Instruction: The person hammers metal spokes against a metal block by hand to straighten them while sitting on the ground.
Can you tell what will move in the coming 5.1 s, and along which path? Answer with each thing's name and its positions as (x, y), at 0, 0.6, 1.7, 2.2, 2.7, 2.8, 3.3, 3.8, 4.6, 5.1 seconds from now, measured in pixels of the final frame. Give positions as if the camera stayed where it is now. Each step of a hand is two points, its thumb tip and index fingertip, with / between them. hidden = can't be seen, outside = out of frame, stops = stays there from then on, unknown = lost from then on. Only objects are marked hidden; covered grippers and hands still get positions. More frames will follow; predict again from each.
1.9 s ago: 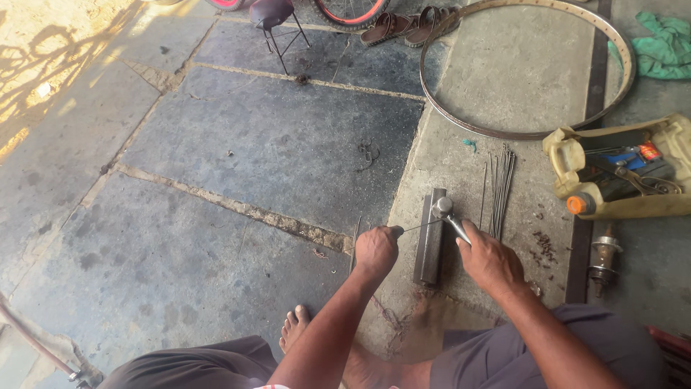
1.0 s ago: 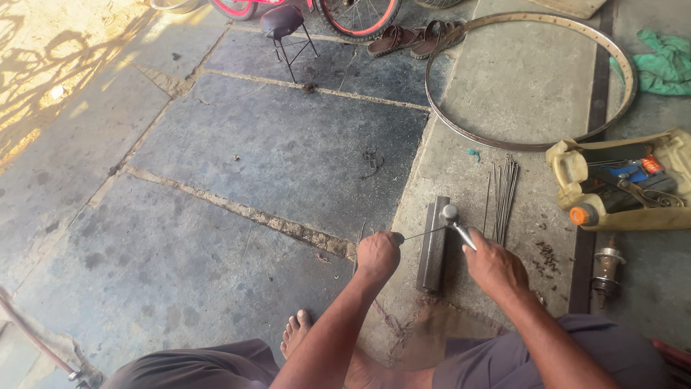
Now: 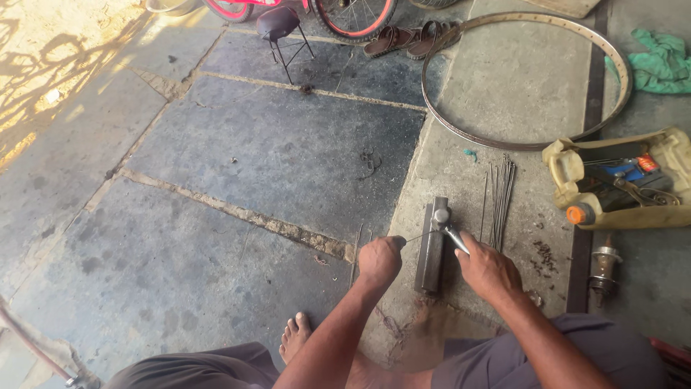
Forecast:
steel hammer: (458, 240) (476, 228) (463, 230) (459, 237) (464, 233) (466, 234) (471, 224) (467, 227) (460, 229) (460, 210)
thin metal spoke: (415, 238) (422, 234) (424, 235) (424, 240) (431, 262) (432, 254) stops
left hand: (391, 247)/(401, 246) (395, 252)/(405, 245) (406, 251)/(417, 247) (409, 254)/(417, 251) (424, 302)/(425, 313) (434, 303)/(437, 316) (435, 290)/(441, 305) stops
right hand: (460, 253)/(464, 236) (475, 243)/(480, 233) (461, 241)/(466, 226) (459, 247)/(465, 231) (465, 245)/(468, 231) (463, 244)/(468, 231) (467, 233)/(473, 220) (470, 237)/(471, 220) (464, 241)/(464, 224) (463, 224)/(467, 218)

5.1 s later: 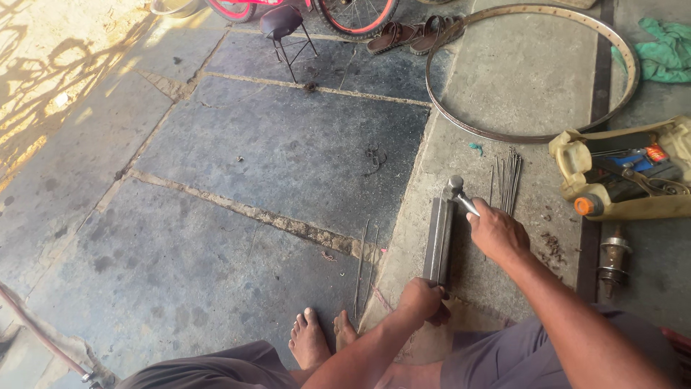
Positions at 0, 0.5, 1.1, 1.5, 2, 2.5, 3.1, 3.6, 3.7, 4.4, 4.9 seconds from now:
steel hammer: (471, 206) (468, 224) (489, 209) (487, 220) (489, 219) (481, 213) (489, 217) (479, 212) (477, 213) (474, 226) (503, 273)
right hand: (474, 220)/(478, 214) (473, 233)/(478, 217) (488, 219)/(492, 219) (484, 227)/(489, 226) (484, 228)/(489, 222) (478, 223)/(484, 213) (484, 225)/(491, 217) (477, 223)/(483, 209) (476, 225)/(481, 211) (477, 236)/(478, 221) (489, 250)/(491, 258)

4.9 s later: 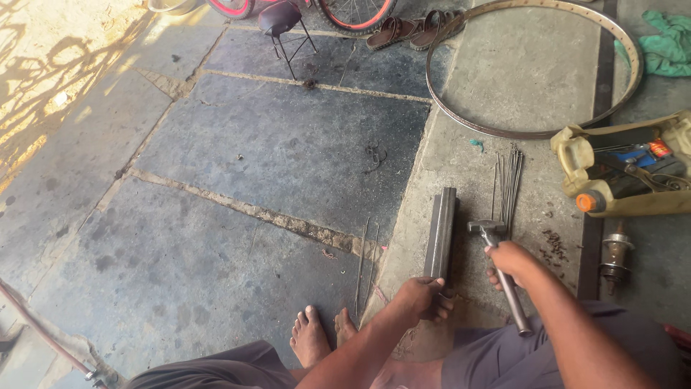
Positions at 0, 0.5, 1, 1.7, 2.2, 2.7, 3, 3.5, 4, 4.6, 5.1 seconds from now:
steel hammer: (502, 270) (476, 284) (476, 284) (476, 272) (490, 231) (470, 223) (476, 206) (469, 217) (478, 219) (480, 218) (481, 312)
left hand: (440, 278)/(448, 294) (449, 269)/(452, 271) (438, 266)/(445, 279) (437, 282)/(438, 284) (437, 282)/(437, 291) (438, 282)/(439, 289) (439, 287)/(438, 294) (438, 285)/(438, 295) (439, 280)/(439, 287) (441, 281)/(441, 289) (432, 263)/(432, 268)
right hand: (489, 247)/(491, 255) (445, 248)/(438, 234) (467, 240)/(454, 229) (467, 262)/(481, 271) (479, 228)/(483, 234) (471, 230)/(480, 226) (475, 217)/(484, 216) (472, 226)/(479, 222) (475, 228)/(484, 229) (480, 228)/(483, 230) (480, 268)/(491, 266)

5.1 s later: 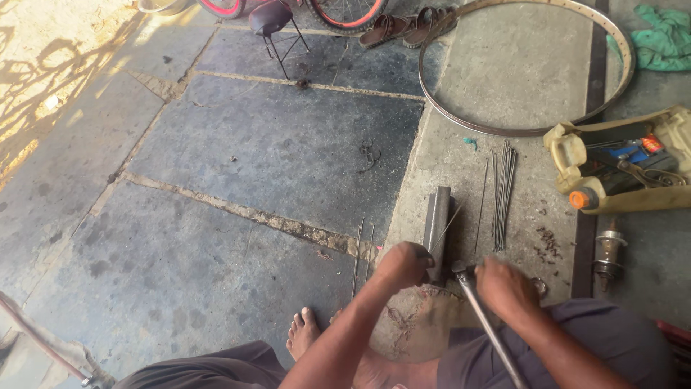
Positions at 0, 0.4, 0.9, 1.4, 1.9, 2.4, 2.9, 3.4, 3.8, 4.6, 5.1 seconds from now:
steel hammer: (479, 311) (479, 311) (479, 311) (479, 311) (479, 311) (479, 316) (480, 225) (460, 226) (461, 224) (461, 227) (460, 237)
thin metal spoke: (441, 236) (502, 201) hidden hidden hidden hidden hidden hidden hidden hidden hidden
thin metal spoke: hidden hidden hidden hidden (367, 238) (428, 236) stops
thin metal spoke: (480, 205) (480, 205) (495, 181) hidden hidden hidden hidden hidden hidden hidden hidden
left hand: (428, 265)/(428, 270) (417, 216)/(404, 199) (363, 278)/(354, 277) (359, 278)/(357, 277) (371, 251)/(371, 251) (416, 261)/(418, 262) (407, 255)/(414, 255) (404, 253)/(414, 252) (404, 254)/(414, 252) (410, 255)/(415, 256) (413, 256)/(417, 256)
right hand: (475, 269)/(486, 267) (499, 238)/(499, 231) (484, 219)/(517, 214) (502, 217)/(526, 208) (503, 213)/(523, 211) (456, 291)/(459, 300) (477, 235)/(485, 224) (461, 236)/(467, 232) (461, 234)/(467, 227) (462, 237)/(468, 225) (463, 241)/(469, 224)

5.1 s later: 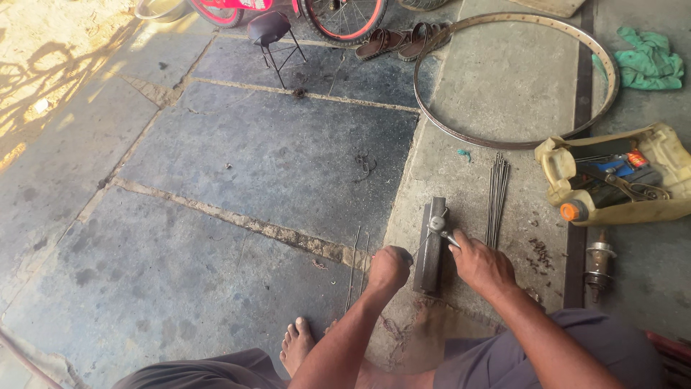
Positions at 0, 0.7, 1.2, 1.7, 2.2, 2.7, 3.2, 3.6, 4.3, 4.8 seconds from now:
steel hammer: (452, 241) (466, 228) (453, 230) (451, 230) (453, 231) (453, 229) (455, 227) (457, 232) (453, 245) (470, 237)
thin metal spoke: (421, 244) (418, 241) (410, 244) (407, 245) (404, 241) (405, 241) (408, 239) (420, 251) (430, 275) (425, 256)
left hand: (408, 260)/(411, 260) (404, 256)/(408, 257) (400, 254)/(404, 255) (397, 254)/(400, 254) (387, 256)/(393, 255) (387, 255)/(393, 255) (389, 258)/(394, 256) (410, 264)/(409, 264) (433, 289)/(424, 288) (423, 300)/(426, 302)
right hand: (456, 245)/(461, 228) (463, 233)/(468, 228) (453, 238)/(458, 233) (453, 239)/(457, 234) (452, 238)/(458, 232) (453, 236)/(460, 228) (453, 236)/(459, 225) (456, 239)/(461, 235) (430, 244)/(448, 242) (458, 230)/(468, 229)

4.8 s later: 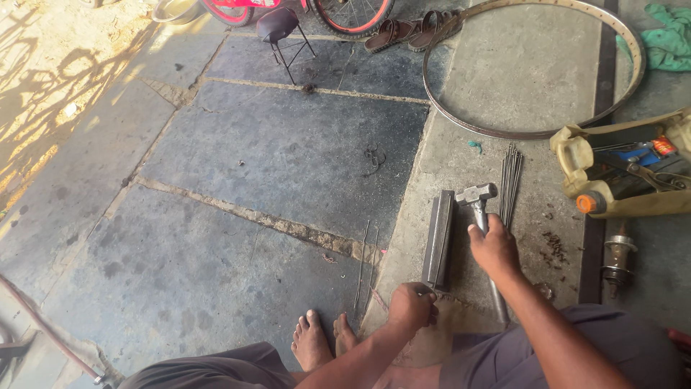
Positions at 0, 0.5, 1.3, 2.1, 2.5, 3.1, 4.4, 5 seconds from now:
steel hammer: (484, 231) (490, 230) (470, 219) (494, 215) (492, 218) (477, 220) (470, 233) (492, 220)
thin metal spoke: (436, 251) (439, 241) stops
left hand: (433, 294)/(436, 296) (435, 285)/(441, 289) stops
right hand: (472, 224)/(482, 223) (478, 229)/(487, 230) (470, 229)/(477, 223) (487, 222)/(494, 223) (487, 225)/(494, 227) (472, 228)/(479, 218) (475, 244)/(478, 231) (493, 230)/(499, 229)

